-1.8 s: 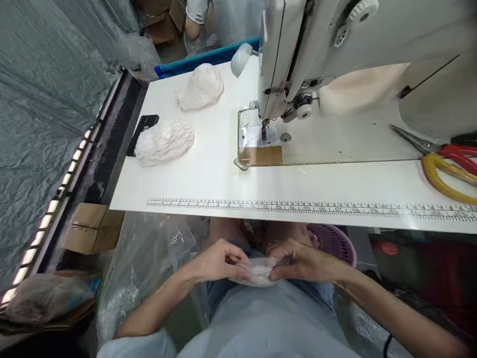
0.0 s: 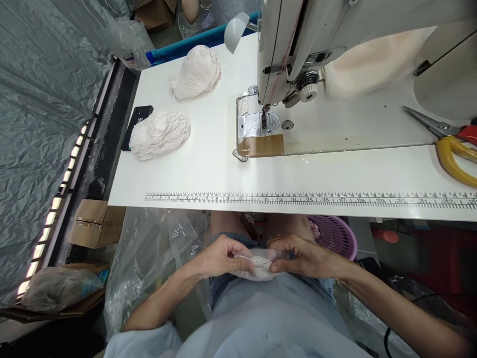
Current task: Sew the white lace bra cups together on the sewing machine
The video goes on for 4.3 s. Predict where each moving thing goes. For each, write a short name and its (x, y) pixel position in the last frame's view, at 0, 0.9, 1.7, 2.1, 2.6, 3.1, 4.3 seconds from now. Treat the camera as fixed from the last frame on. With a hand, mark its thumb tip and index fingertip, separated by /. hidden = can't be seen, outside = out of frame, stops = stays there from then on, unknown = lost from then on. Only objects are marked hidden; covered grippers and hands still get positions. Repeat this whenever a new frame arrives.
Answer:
white lace bra cup: (257, 267) (256, 269) (248, 265) (248, 261) (162, 180) (170, 175) (170, 175)
white lace bra cup with sheer lining: (259, 263) (260, 264) (253, 262) (254, 259) (276, 260) (274, 253) (290, 250)
left hand: (259, 269)/(255, 267) (255, 255)/(242, 270) (249, 239)/(227, 253) (248, 236)/(226, 251) (144, 135)/(150, 149) (274, 254)/(270, 250) (302, 248)/(285, 251)
right hand: (269, 269)/(274, 272) (271, 276)/(267, 261) (269, 251)/(277, 261) (270, 260)/(270, 258) (274, 253)/(278, 255) (289, 246)/(291, 249) (353, 249)/(334, 248)

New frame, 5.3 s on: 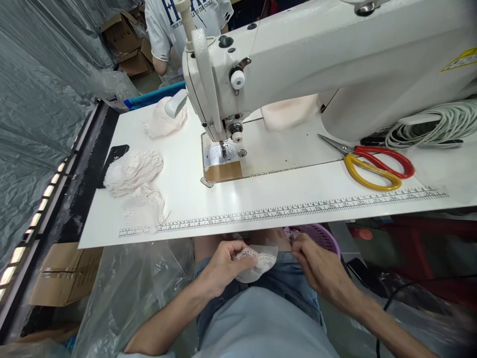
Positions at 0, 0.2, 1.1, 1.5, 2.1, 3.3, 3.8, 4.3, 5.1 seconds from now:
white lace bra cup with sheer lining: (256, 263) (257, 262) (252, 276) (256, 278) (278, 324) (212, 196) (213, 172) (211, 164) (211, 159)
left hand: (263, 257)/(258, 262) (263, 260)/(258, 263) (262, 279)/(253, 280) (266, 281)/(257, 281) (265, 317)/(259, 303) (215, 174)/(222, 178) (211, 157)/(221, 156) (210, 148)/(212, 158) (216, 160)/(220, 165)

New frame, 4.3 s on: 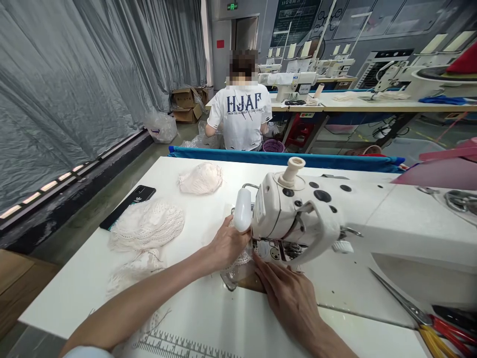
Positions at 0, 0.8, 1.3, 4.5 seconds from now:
white lace bra cup: (136, 273) (136, 273) (136, 273) outside
white lace bra cup with sheer lining: (238, 258) (239, 250) (226, 254) hidden
left hand: (242, 236)/(243, 252) (246, 255)/(248, 261) unknown
right hand: (266, 268)/(254, 253) (264, 274)/(254, 261) (265, 275)/(257, 264) unknown

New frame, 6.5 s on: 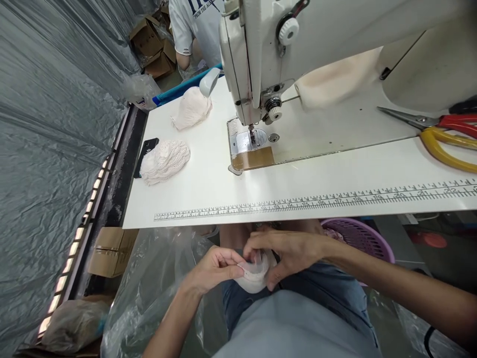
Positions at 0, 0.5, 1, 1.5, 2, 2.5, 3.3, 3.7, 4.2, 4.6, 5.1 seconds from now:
white lace bra cup: (253, 275) (253, 271) (254, 274) (254, 279) (256, 281) (256, 275) (252, 262) (256, 265) (261, 277) (267, 284) (265, 284)
white lace bra cup with sheer lining: (255, 271) (253, 266) (256, 270) (253, 273) (256, 275) (256, 271) (253, 259) (257, 261) (262, 272) (267, 281) (266, 281)
left hand: (245, 272)/(247, 270) (245, 274)/(246, 268) (259, 276)/(252, 278) (256, 284)/(251, 282) (253, 280)/(252, 280) (249, 277)/(246, 279) (235, 252)/(231, 238) (253, 275)/(248, 274) (251, 274)/(252, 273) (261, 289)/(259, 289) (260, 288)/(258, 287)
right hand: (269, 290)/(250, 266) (260, 270)/(262, 272) (265, 279)/(263, 273) (259, 275)/(266, 277) (273, 283)/(272, 281) (269, 271)/(273, 273) (253, 251)/(252, 258) (266, 256)/(275, 272) (266, 276)/(265, 276) (272, 286)/(268, 284) (275, 282)/(271, 281)

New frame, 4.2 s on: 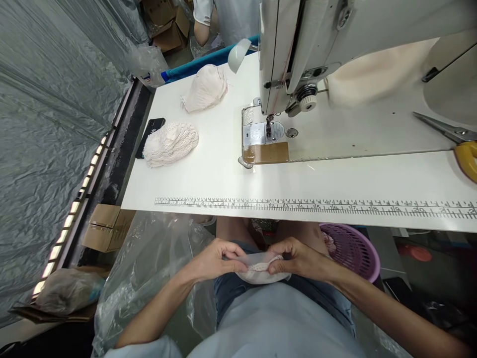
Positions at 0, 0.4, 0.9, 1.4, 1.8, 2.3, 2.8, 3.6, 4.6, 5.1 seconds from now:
white lace bra cup with sheer lining: (262, 267) (266, 276) (264, 276) (263, 272) (263, 271) (260, 268) (259, 268) (260, 270) (259, 267) (260, 266)
left hand: (251, 268)/(251, 267) (259, 283)/(256, 282) (258, 282)/(255, 280) (257, 281)/(250, 277) (258, 279)/(254, 275) (259, 270)/(260, 271) (259, 258)/(258, 268) (249, 274)/(257, 270) (257, 276)/(258, 271) (254, 273)/(256, 270)
right hand: (266, 272)/(264, 271) (272, 282)/(266, 279) (275, 279)/(269, 277) (275, 279)/(278, 271) (276, 277)/(279, 267) (271, 265)/(269, 269) (265, 269)/(268, 271) (276, 267)/(280, 271) (262, 267)/(267, 273) (262, 271)/(265, 273)

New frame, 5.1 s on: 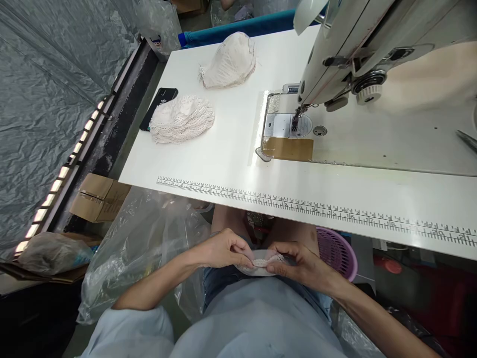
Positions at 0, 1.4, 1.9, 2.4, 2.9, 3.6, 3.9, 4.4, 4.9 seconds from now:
white lace bra cup: (261, 266) (261, 270) (262, 271) (260, 273) (258, 272) (245, 256) (227, 253) (194, 126) (223, 54)
white lace bra cup with sheer lining: (262, 262) (262, 266) (262, 267) (261, 269) (258, 268) (246, 252) (229, 249) (196, 123) (225, 53)
left hand: (255, 267)/(256, 264) (259, 277)/(255, 271) (258, 279)/(256, 272) (250, 274)/(254, 270) (248, 270)/(253, 268) (231, 260)/(241, 250) (209, 252)/(222, 242) (139, 134)/(169, 122) (214, 55)/(193, 25)
right hand: (265, 268)/(265, 269) (269, 268)/(268, 273) (268, 266)/(268, 276) (271, 265)/(269, 274) (269, 266)/(269, 273) (258, 246)/(262, 254) (242, 232)/(247, 242) (208, 69)/(221, 85) (245, 20)/(252, 14)

